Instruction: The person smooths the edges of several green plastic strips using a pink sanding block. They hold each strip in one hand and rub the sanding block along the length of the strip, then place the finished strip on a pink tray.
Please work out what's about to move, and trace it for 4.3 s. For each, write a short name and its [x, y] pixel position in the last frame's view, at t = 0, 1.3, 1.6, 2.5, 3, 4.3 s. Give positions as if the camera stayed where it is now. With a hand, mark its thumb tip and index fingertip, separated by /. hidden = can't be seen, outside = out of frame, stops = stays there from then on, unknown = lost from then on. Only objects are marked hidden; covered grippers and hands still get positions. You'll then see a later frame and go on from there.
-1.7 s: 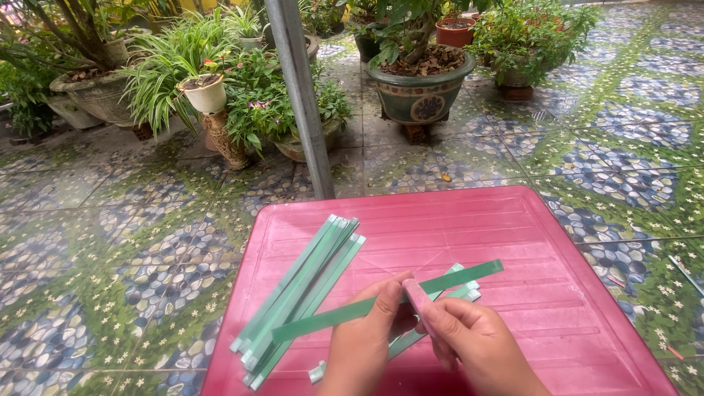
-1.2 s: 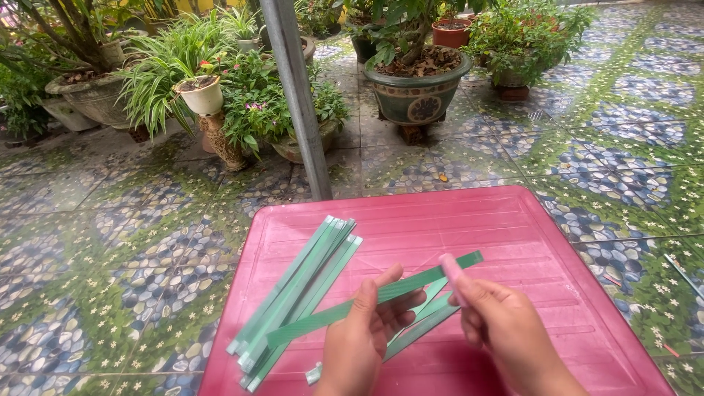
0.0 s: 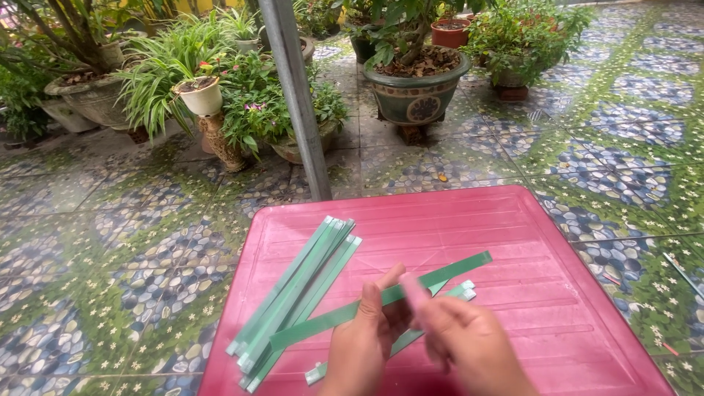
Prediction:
pink sanding block: [415, 294] [495, 256] [420, 296] [407, 302] [431, 286] [507, 253]
green plastic strip: [383, 299] [371, 293] [379, 299] [387, 301] [379, 297] [431, 327]
left hand: [366, 282]/[402, 268] [359, 275]/[392, 269] [378, 294]/[392, 266] [380, 292]/[393, 261] [374, 288]/[385, 258] [420, 350]/[439, 348]
right hand: [423, 304]/[418, 332] [503, 261]/[487, 279] [423, 304]/[423, 334] [403, 300]/[401, 339] [433, 287]/[426, 325] [513, 253]/[496, 272]

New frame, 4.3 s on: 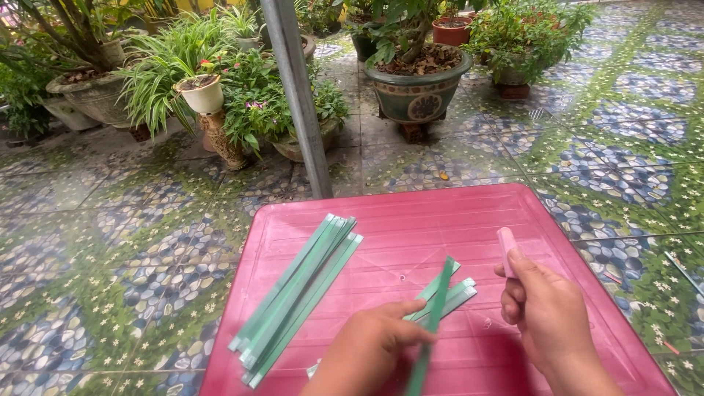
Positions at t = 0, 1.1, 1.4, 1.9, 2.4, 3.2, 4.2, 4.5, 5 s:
pink sanding block: [508, 251] [496, 253] [495, 254] [494, 255] [414, 298] [429, 289] [442, 284] [486, 259] [475, 266]
dark green plastic strip: hidden hidden hidden [297, 299] [399, 297] [395, 308] [399, 320] stops
left hand: [421, 348]/[440, 346] [415, 333]/[431, 311] [313, 303]/[316, 291] [296, 329]/[310, 306] [387, 306]/[401, 305] [387, 312]/[396, 318] [392, 322]/[403, 330] [386, 318]/[397, 325] [390, 322]/[401, 333]
right hand: [514, 251]/[497, 271] [501, 254]/[486, 275] [501, 255]/[486, 276] [500, 255]/[485, 277] [420, 303]/[421, 333] [428, 290]/[438, 323] [438, 283]/[444, 317] [483, 262]/[492, 311] [466, 262]/[470, 300]

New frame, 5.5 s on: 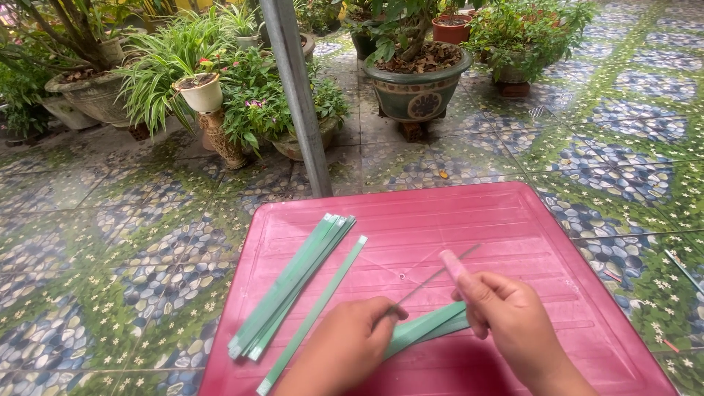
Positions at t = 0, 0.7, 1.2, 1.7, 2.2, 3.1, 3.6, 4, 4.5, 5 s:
pink sanding block: [455, 268] [432, 295] [401, 316] [458, 264] [489, 250] [486, 251] [467, 261] [402, 304] [426, 286] [404, 296]
dark green plastic strip: [393, 308] [403, 317] [403, 311] [397, 311] [399, 316] [356, 279] [317, 276] [372, 295] [383, 293] [383, 295]
left hand: [390, 318]/[406, 318] [396, 327]/[407, 330] [401, 316]/[399, 331] [393, 316]/[404, 325] [393, 322]/[404, 331] [371, 278]/[355, 310] [351, 264]/[367, 265] [363, 283]/[404, 271] [367, 284]/[399, 261] [371, 284]/[399, 262]
right hand: [458, 273]/[475, 321] [428, 295]/[438, 322] [396, 314]/[403, 355] [455, 263]/[461, 310] [487, 250]/[482, 281] [490, 255]/[476, 280] [477, 268]/[464, 292] [404, 308]/[407, 343] [428, 285]/[431, 320] [401, 297]/[426, 349]

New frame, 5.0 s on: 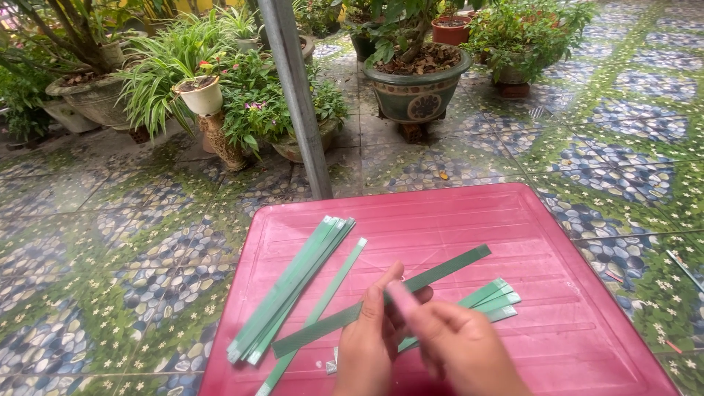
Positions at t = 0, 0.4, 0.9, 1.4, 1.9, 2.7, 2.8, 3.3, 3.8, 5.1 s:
pink sanding block: [404, 300] [489, 257] [443, 279] [399, 305] [511, 248] [414, 297] [446, 278] [405, 306] [401, 302] [489, 257]
dark green plastic strip: [383, 299] [376, 297] [380, 300] [386, 300] [375, 293] [380, 303] [374, 303] [383, 302] [379, 299] [441, 298]
left hand: [371, 288]/[399, 265] [364, 285]/[395, 263] [370, 288]/[404, 270] [370, 286]/[400, 268] [367, 279]/[393, 264] [376, 305]/[390, 263] [375, 304]/[388, 262] [377, 303]/[389, 261] [376, 300]/[388, 261] [344, 333]/[355, 301]
right hand: [401, 301]/[426, 353] [496, 261]/[482, 278] [440, 277]/[439, 312] [397, 302]/[430, 349] [519, 251]/[499, 268] [411, 296]/[439, 343] [440, 275]/[439, 314] [396, 300]/[409, 344] [401, 302]/[411, 344] [493, 263]/[483, 282]

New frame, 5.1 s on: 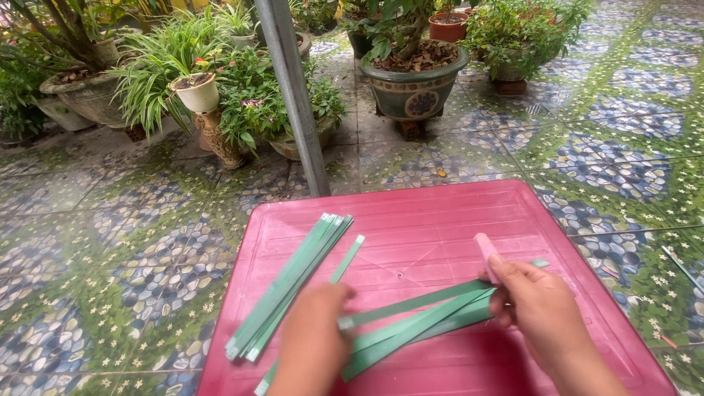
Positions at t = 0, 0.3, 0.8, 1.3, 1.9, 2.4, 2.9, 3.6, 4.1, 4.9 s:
pink sanding block: [487, 253] [470, 266] [459, 276] [452, 275] [412, 297] [482, 253] [435, 288] [450, 274] [404, 310] [406, 313]
dark green plastic strip: [440, 295] [421, 303] stops
green plastic strip: [311, 314] [314, 311] [324, 312] [326, 312] [392, 300] [395, 318] [395, 314] [393, 316] [402, 308] [402, 308]
left hand: [343, 330]/[353, 298] [306, 317]/[308, 296] [311, 328]/[320, 308] [318, 327]/[321, 309] [382, 305]/[388, 315] [387, 319]/[397, 328] [389, 315]/[396, 324] [387, 316]/[398, 327] [384, 317]/[396, 326] [394, 325]/[400, 341]
right hand: [491, 259]/[481, 279] [468, 265]/[467, 297] [462, 280]/[459, 303] [454, 277]/[452, 306] [414, 302]/[418, 331] [480, 255]/[474, 287] [427, 286]/[439, 320] [442, 273]/[471, 319] [400, 309]/[411, 343] [404, 315]/[405, 340]

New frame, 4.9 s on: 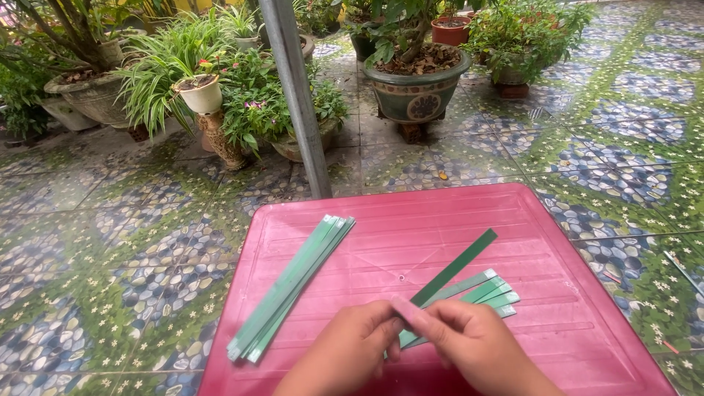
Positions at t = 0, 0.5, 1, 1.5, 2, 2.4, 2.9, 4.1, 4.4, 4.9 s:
pink sanding block: [410, 314] [428, 294] [494, 254] [497, 252] [463, 275] [514, 248] [425, 289] [479, 267] [406, 302] [423, 291]
green plastic strip: [407, 308] [401, 313] [403, 319] [404, 319] [404, 318] [355, 276] [361, 302] [374, 302] [391, 303] [388, 301]
left hand: [398, 326]/[404, 341] [401, 322]/[409, 336] [399, 329]/[409, 345] [400, 330]/[409, 348] [402, 328]/[410, 347] [365, 277]/[378, 271] [385, 284]/[402, 272] [365, 285]/[396, 256] stops
right hand: [408, 315]/[409, 340] [428, 300]/[438, 329] [494, 256]/[493, 296] [497, 253]/[488, 282] [451, 270]/[480, 315] [521, 252]/[503, 271] [434, 298]/[429, 328] [485, 270]/[471, 288] [401, 297]/[418, 349] [426, 295]/[425, 330]

